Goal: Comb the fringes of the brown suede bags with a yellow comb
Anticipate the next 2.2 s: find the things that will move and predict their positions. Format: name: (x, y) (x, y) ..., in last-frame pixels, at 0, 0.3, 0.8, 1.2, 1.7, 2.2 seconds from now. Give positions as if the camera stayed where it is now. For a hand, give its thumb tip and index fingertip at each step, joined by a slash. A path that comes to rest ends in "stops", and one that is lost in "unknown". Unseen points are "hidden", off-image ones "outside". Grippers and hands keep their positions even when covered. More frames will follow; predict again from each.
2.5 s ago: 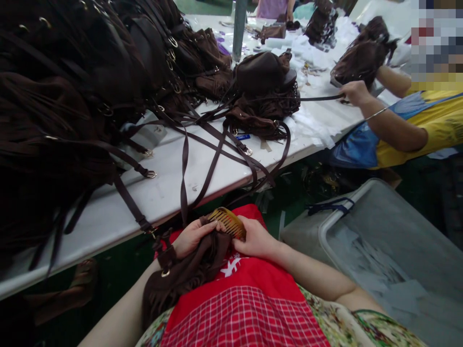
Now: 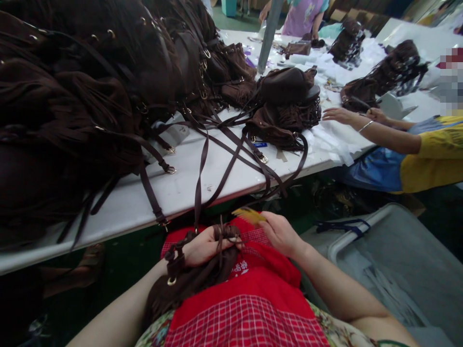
yellow comb: (250, 215) (238, 232) (239, 230) (245, 209) (244, 227) (242, 211)
left hand: (239, 242)/(242, 250) (237, 241)/(243, 246) (238, 240)/(244, 246) (241, 244)/(244, 250) (245, 247)/(253, 242) (245, 249)/(251, 256)
right hand: (258, 221)/(257, 228) (249, 236)/(250, 239) (246, 233)/(251, 237) (255, 214)/(258, 219) (253, 229)/(251, 233) (254, 216)/(257, 220)

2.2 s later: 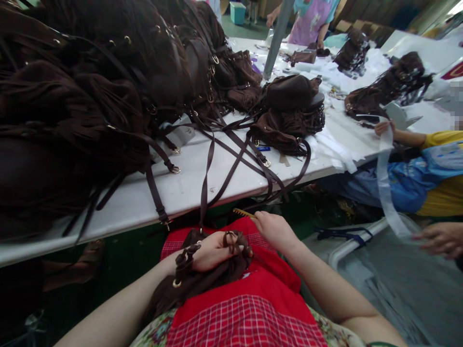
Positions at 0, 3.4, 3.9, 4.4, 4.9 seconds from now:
yellow comb: (245, 213) (240, 90) (233, 29) (249, 180) (233, 212)
brown suede fringed bag: (199, 276) (293, 88) stops
brown suede fringed bag: (244, 98) (243, 100) (219, 101) (203, 206) (198, 238)
right hand: (256, 218)/(258, 223) (245, 99)/(245, 99) (231, 48)/(223, 40) (238, 189)/(235, 187) (241, 223)/(229, 219)

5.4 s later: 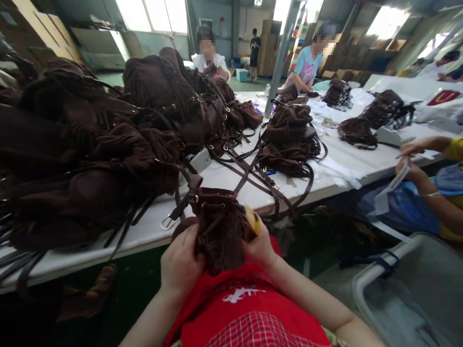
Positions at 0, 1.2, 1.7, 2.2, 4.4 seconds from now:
yellow comb: hidden (218, 214) (223, 217) (231, 220) (259, 228)
brown suede fringed bag: (219, 231) (199, 211) (211, 223) (227, 240) hidden

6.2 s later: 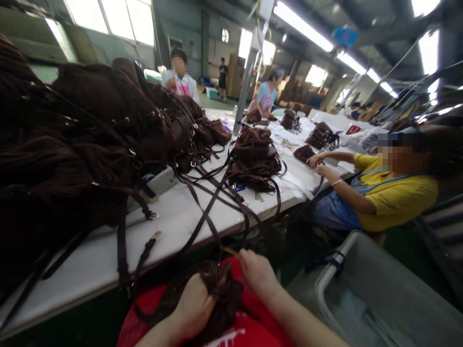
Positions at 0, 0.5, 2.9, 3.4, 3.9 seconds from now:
yellow comb: (231, 252) (253, 250) hidden outside (242, 258)
brown suede fringed bag: (206, 301) (210, 293) hidden hidden outside
left hand: (226, 282)/(226, 297) (214, 253)/(216, 273) unknown
right hand: (244, 256)/(242, 260) (257, 253)/(262, 264) unknown

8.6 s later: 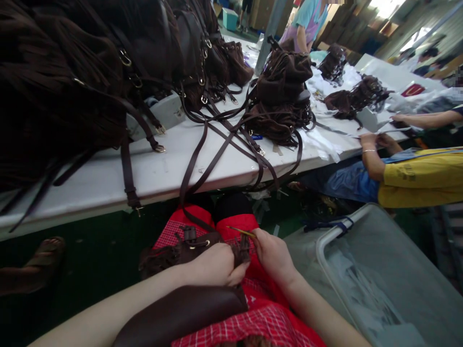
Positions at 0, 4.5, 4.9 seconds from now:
yellow comb: (244, 232) (180, 244) (248, 227)
brown suede fringed bag: hidden (163, 221) (233, 249)
right hand: (255, 238)/(252, 242) (184, 277)/(187, 270) (247, 253)/(238, 243)

